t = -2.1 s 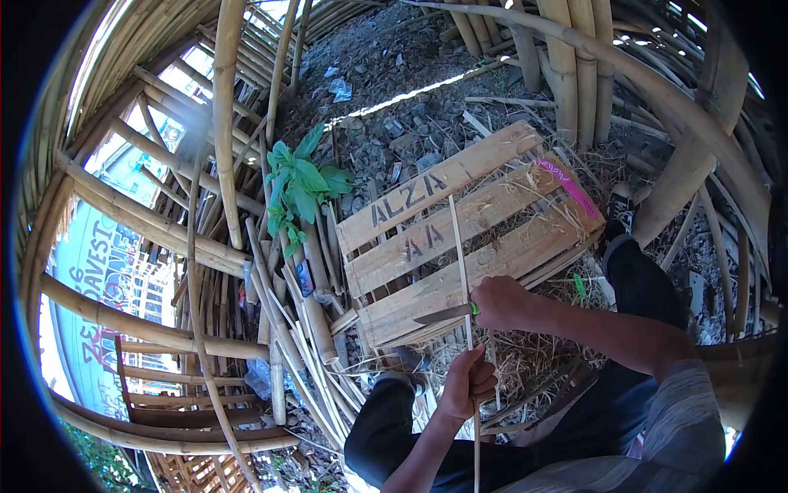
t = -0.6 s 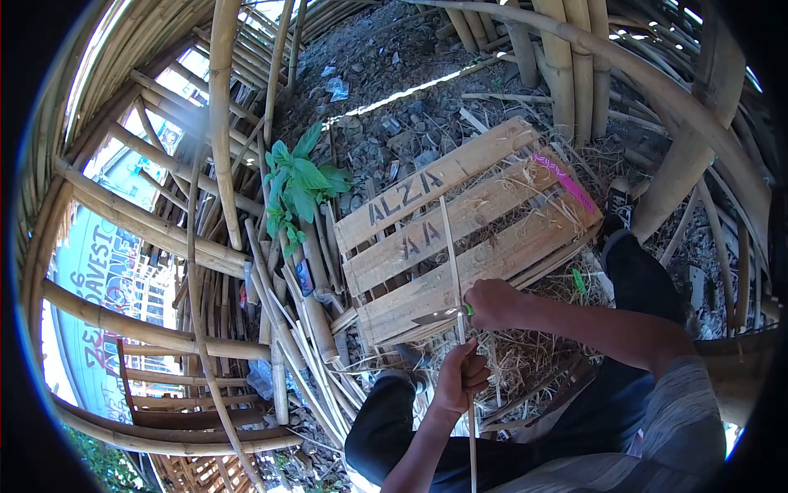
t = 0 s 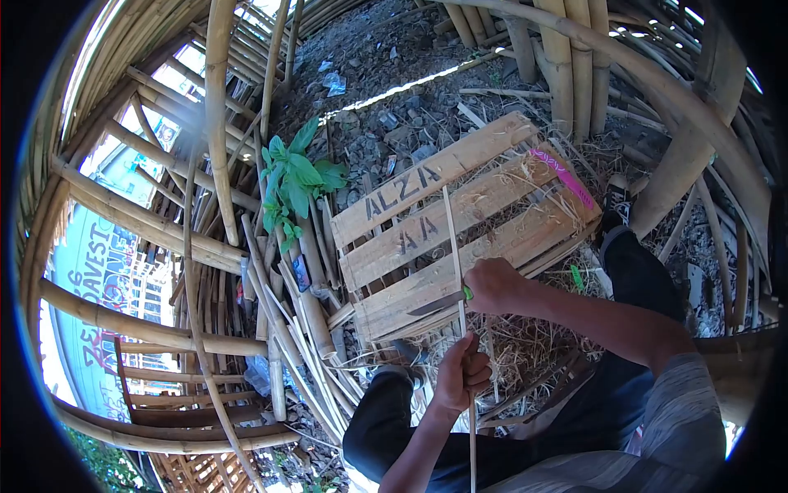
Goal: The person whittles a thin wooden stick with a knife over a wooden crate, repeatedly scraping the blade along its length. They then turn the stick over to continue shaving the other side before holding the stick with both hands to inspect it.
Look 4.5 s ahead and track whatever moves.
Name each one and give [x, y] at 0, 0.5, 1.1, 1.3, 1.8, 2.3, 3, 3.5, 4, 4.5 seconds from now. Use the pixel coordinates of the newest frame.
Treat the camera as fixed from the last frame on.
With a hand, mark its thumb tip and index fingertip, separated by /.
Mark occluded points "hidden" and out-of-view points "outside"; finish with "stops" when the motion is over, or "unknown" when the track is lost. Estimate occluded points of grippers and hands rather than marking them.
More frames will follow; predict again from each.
knife with green handle: [457, 297] [453, 297] [461, 298] [464, 315] [476, 261] [467, 309] [464, 312] [462, 305] [461, 306] [461, 299]
left hand: [467, 335]/[464, 358] [459, 333]/[462, 360] [464, 336]/[466, 365] [463, 335]/[465, 363] [457, 338]/[458, 368] [462, 337]/[463, 364] [456, 334]/[459, 361] stops
right hand: [472, 299]/[479, 292] [470, 304]/[478, 297] [476, 301]/[485, 295] [479, 304]/[486, 298] [482, 280]/[493, 276] [478, 297]/[492, 295] [472, 311]/[486, 305] [470, 312]/[486, 307] [473, 309]/[484, 304] [469, 303]/[483, 300]

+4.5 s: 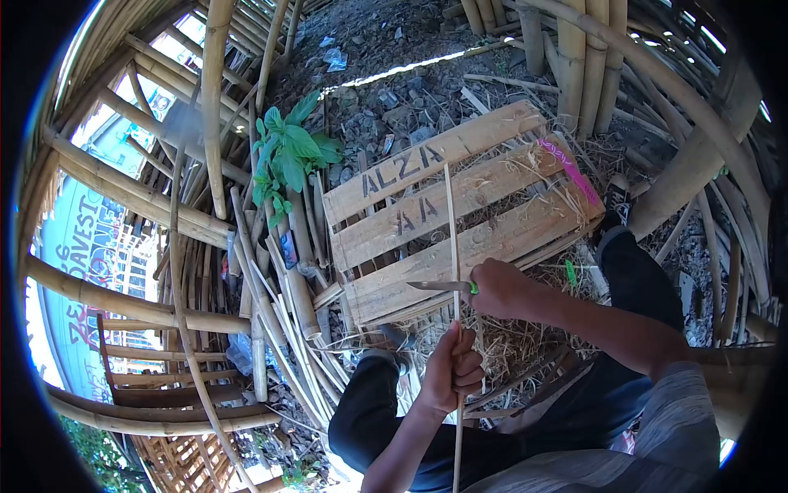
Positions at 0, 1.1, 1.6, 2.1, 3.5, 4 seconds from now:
knife with green handle: [461, 286] [465, 257] [472, 244] [458, 300] [466, 269] [451, 284]
right hand: [468, 291]/[482, 289] [471, 272]/[484, 268] [481, 260]/[492, 258] [468, 294]/[483, 293] [475, 273]/[489, 273] [469, 279]/[477, 275]

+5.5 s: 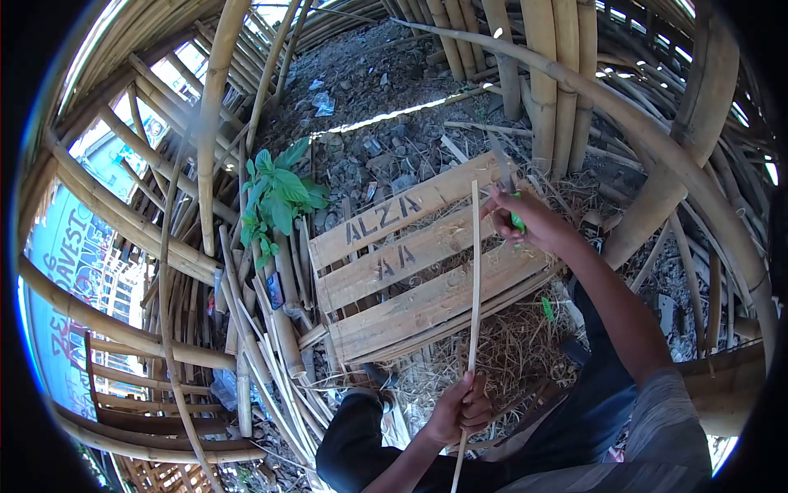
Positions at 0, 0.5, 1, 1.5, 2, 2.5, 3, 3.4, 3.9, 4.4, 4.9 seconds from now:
thin bamboo stick: [474, 341] [458, 345] [439, 348] [466, 361] [449, 350] [445, 353] [451, 358] [455, 355] [442, 353] [448, 353] [467, 355]
knife with green handle: [510, 195] [485, 247] [448, 321] [480, 220] [477, 222] [446, 316] [469, 247] [464, 257] [462, 263] [481, 239] [486, 214]
left hand: [465, 373]/[467, 400] [451, 355]/[460, 378] [438, 357]/[444, 380] [462, 374]/[466, 398] [445, 357]/[453, 383] [448, 362]/[455, 384] [453, 365]/[457, 384] [458, 367]/[454, 378] [445, 359]/[437, 372] [455, 363]/[447, 375] [461, 374]/[460, 375]
right hand: [497, 189]/[491, 222] [463, 255]/[472, 269] [458, 311]/[466, 304] [487, 239]/[496, 242] [480, 243]/[496, 251] [460, 305]/[468, 301] [473, 274]/[484, 272] [478, 272]/[488, 270] [476, 290]/[486, 286] [487, 246]/[498, 252] [469, 229]/[468, 237]

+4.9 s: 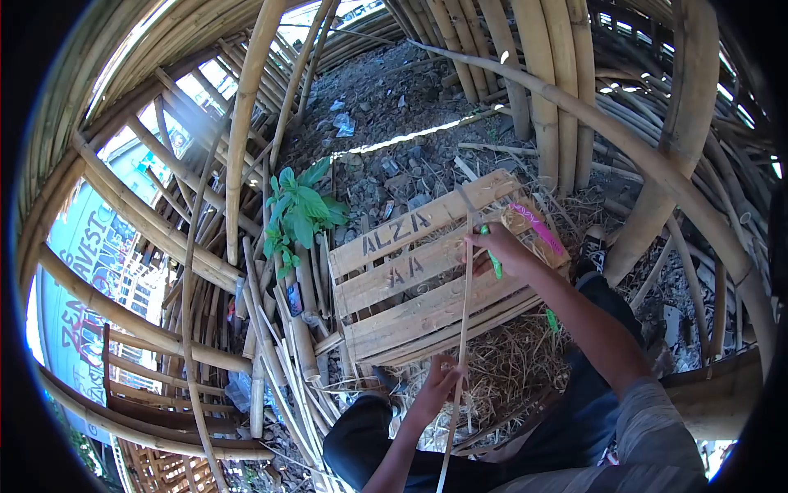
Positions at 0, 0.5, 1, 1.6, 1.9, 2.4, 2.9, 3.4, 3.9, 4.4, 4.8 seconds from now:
thin bamboo stick: [463, 351] [404, 304] [399, 287] [407, 270] [419, 270] [419, 266] [413, 270] [423, 267] [425, 256] [404, 257] [399, 277]
knife with green handle: [481, 227] [530, 180] [479, 248] [472, 259] [472, 257] [478, 242] [477, 244] [470, 250] [477, 240] [480, 236] [483, 238]
left hand: [458, 368]/[458, 371] [367, 374]/[365, 373] [394, 294]/[390, 290] [376, 292]/[372, 289] [376, 294]/[372, 288] [348, 300]/[345, 297] [350, 300]/[344, 297] [350, 303]/[341, 302] [345, 299]/[333, 295] [288, 311]/[295, 301] [268, 332]/[271, 319]
right hand: [467, 239]/[467, 247] [524, 179]/[520, 161] [489, 249]/[479, 237] [484, 247]/[466, 238] [482, 246]/[474, 243] [493, 238]/[480, 236] [490, 241]/[481, 241] [485, 244]/[474, 240] [490, 235]/[477, 230] stops

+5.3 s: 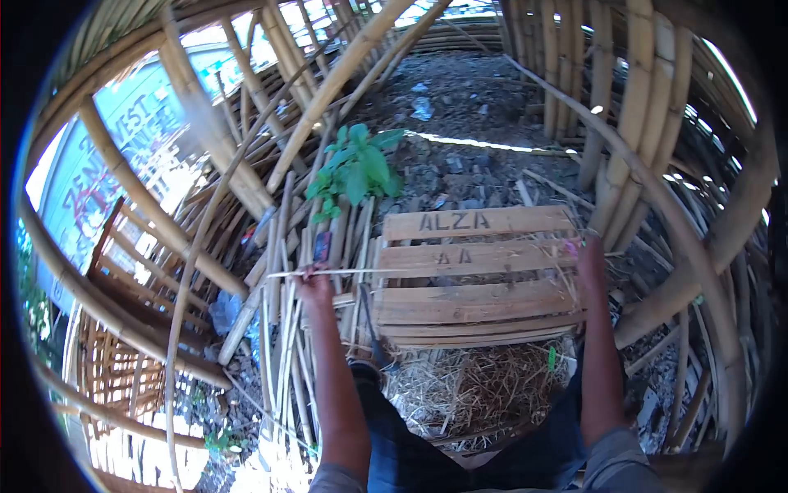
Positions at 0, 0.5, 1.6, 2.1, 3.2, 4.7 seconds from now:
thin bamboo stick: [446, 267] [478, 260] [475, 268] [466, 277] [431, 261] [402, 271]
knife with green handle: [581, 237] [607, 246] [620, 255] [617, 260] [613, 248] [485, 310]
left hand: [286, 276]/[300, 274] [276, 288]/[284, 292] [277, 289]/[278, 296] [273, 301]/[277, 301] [279, 289]/[277, 290] [407, 276]/[414, 274]
right hand: [577, 245]/[577, 241] [609, 228]/[606, 222] [630, 241]/[629, 238] [625, 242]/[623, 240] [616, 240]/[612, 246] [476, 322]/[482, 317]

